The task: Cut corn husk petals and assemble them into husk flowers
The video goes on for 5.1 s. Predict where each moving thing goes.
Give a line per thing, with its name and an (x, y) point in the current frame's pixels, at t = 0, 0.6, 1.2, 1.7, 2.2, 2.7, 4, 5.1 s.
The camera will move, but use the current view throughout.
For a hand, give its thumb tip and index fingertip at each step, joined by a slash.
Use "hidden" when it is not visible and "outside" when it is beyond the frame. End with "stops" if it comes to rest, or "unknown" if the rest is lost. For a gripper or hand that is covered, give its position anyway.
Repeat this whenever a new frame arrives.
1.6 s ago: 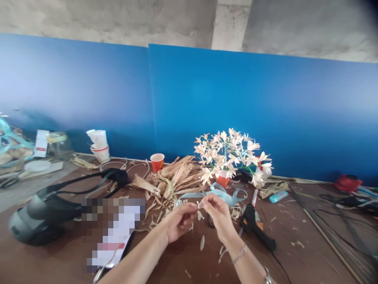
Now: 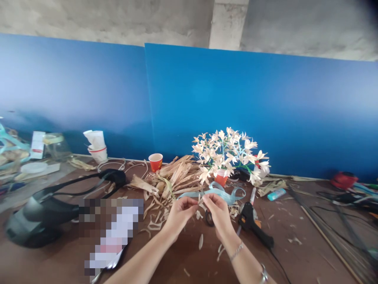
black hot glue gun: (252, 222) (252, 222) (252, 222) (252, 222) (252, 222) (252, 222) (252, 222) (243, 208)
small corn husk flower on a stem: (200, 200) (200, 200) (201, 202) (200, 202) (200, 202) (200, 203) (198, 208) (192, 193)
left hand: (200, 205)/(198, 206) (201, 205)/(198, 206) (201, 204)/(198, 209) (201, 204)/(199, 210) (202, 206)/(198, 212) (201, 206)/(200, 211) (197, 211)/(199, 214) (196, 200)/(195, 203)
right hand: (204, 196)/(204, 203) (204, 196)/(203, 201) (203, 197)/(203, 202) (203, 198)/(203, 203) (203, 198)/(203, 203) (204, 198)/(204, 202) (203, 204)/(200, 206) (244, 216)/(242, 209)

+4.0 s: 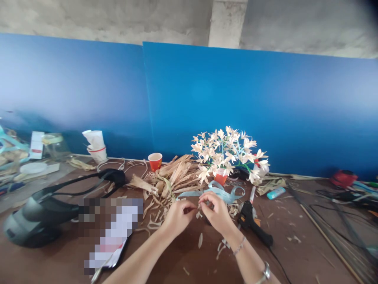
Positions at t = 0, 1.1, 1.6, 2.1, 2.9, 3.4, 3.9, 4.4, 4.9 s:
black hot glue gun: (251, 221) (242, 207) (209, 211) (209, 211) (209, 211) (210, 212) (232, 218) (250, 224) (251, 225)
small corn husk flower on a stem: (198, 207) (192, 193) (194, 194) (195, 194) (195, 194) (195, 195) (199, 204) (191, 190) (187, 187)
left hand: (196, 210)/(199, 213) (195, 199)/(194, 202) (197, 200)/(194, 205) (198, 202)/(195, 206) (198, 202)/(196, 207) (198, 201)/(196, 207) (197, 208)/(196, 213) (193, 198)/(193, 198) (189, 193)/(188, 196)
right hand: (203, 203)/(199, 205) (243, 215)/(241, 208) (210, 214)/(210, 217) stops

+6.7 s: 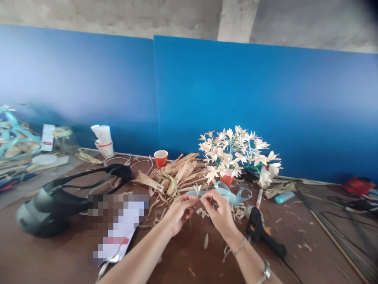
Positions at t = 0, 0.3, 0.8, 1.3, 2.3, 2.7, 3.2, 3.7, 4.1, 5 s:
black hot glue gun: (260, 229) (260, 229) (260, 229) (260, 229) (260, 229) (260, 229) (256, 226) (243, 214) (212, 209) (213, 211)
right hand: (204, 200)/(203, 204) (206, 197)/(204, 201) (206, 199)/(204, 202) (207, 200)/(203, 203) (205, 203)/(202, 196) (213, 196)/(210, 194) (269, 239)/(267, 228) (243, 220)/(242, 217) (213, 214)/(211, 212) (214, 216)/(212, 216)

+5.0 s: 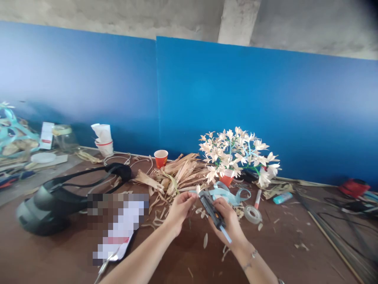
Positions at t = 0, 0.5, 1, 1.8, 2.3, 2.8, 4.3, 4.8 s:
black hot glue gun: (213, 211) (213, 210) (213, 210) (255, 222) (257, 225) stops
cut corn husk petal: hidden hidden hidden hidden hidden (198, 211) (202, 193) (201, 193)
left hand: (200, 194)/(195, 201) (200, 194)/(195, 201) (200, 195)/(196, 201) (196, 194)/(194, 194) (196, 193)/(192, 193) (195, 193)/(193, 196) (202, 201)/(198, 202) (202, 199)/(198, 204)
right hand: (213, 216)/(211, 216) (214, 216)/(212, 216) (214, 215)/(212, 215) (261, 234)/(259, 221) (216, 209)/(212, 212) (204, 210)/(199, 210) (204, 197)/(203, 200) (204, 198)/(203, 201)

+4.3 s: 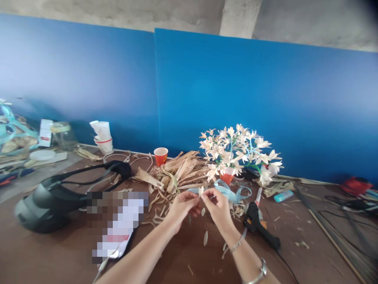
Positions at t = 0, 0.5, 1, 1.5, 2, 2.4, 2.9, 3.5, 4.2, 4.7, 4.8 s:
left hand: (202, 199)/(198, 200) (202, 197)/(198, 202) (201, 196)/(198, 200) (199, 198)/(199, 201) (200, 198)/(200, 201) (201, 198)/(197, 201) (198, 197)/(194, 194) (193, 195)/(193, 198) (194, 197)/(195, 202) (195, 199)/(195, 205) (195, 200)/(195, 206)
right hand: (204, 194)/(203, 198) (204, 196)/(203, 199) (205, 197)/(204, 198) (209, 192)/(208, 201) (207, 196)/(208, 200) (207, 196)/(207, 201) (206, 195)/(207, 201) (203, 196)/(205, 203) (208, 195)/(208, 190) (205, 200)/(201, 200) (204, 200)/(201, 201)

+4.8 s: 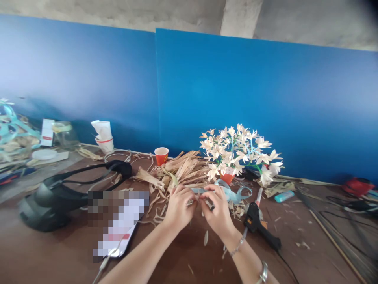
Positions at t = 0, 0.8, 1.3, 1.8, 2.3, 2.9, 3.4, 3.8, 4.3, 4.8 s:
small corn husk flower on a stem: (198, 197) (198, 193) (199, 195) (196, 192) (199, 193) (202, 199) (202, 205) (201, 205) (198, 199) (198, 199)
left hand: (195, 200)/(196, 206) (196, 195)/(196, 198) (197, 198)/(198, 202) (196, 195)/(195, 198) (197, 197)/(198, 199) (204, 204)/(199, 205) (202, 209)/(198, 206) (202, 209)/(197, 211) (195, 204)/(196, 206) (194, 203)/(196, 205)
right hand: (204, 200)/(201, 201) (204, 195)/(204, 203) (206, 198)/(205, 203) (208, 192)/(204, 199) (204, 195)/(204, 202) (208, 199)/(207, 205) (206, 201)/(207, 208) (205, 200)/(206, 205) stops

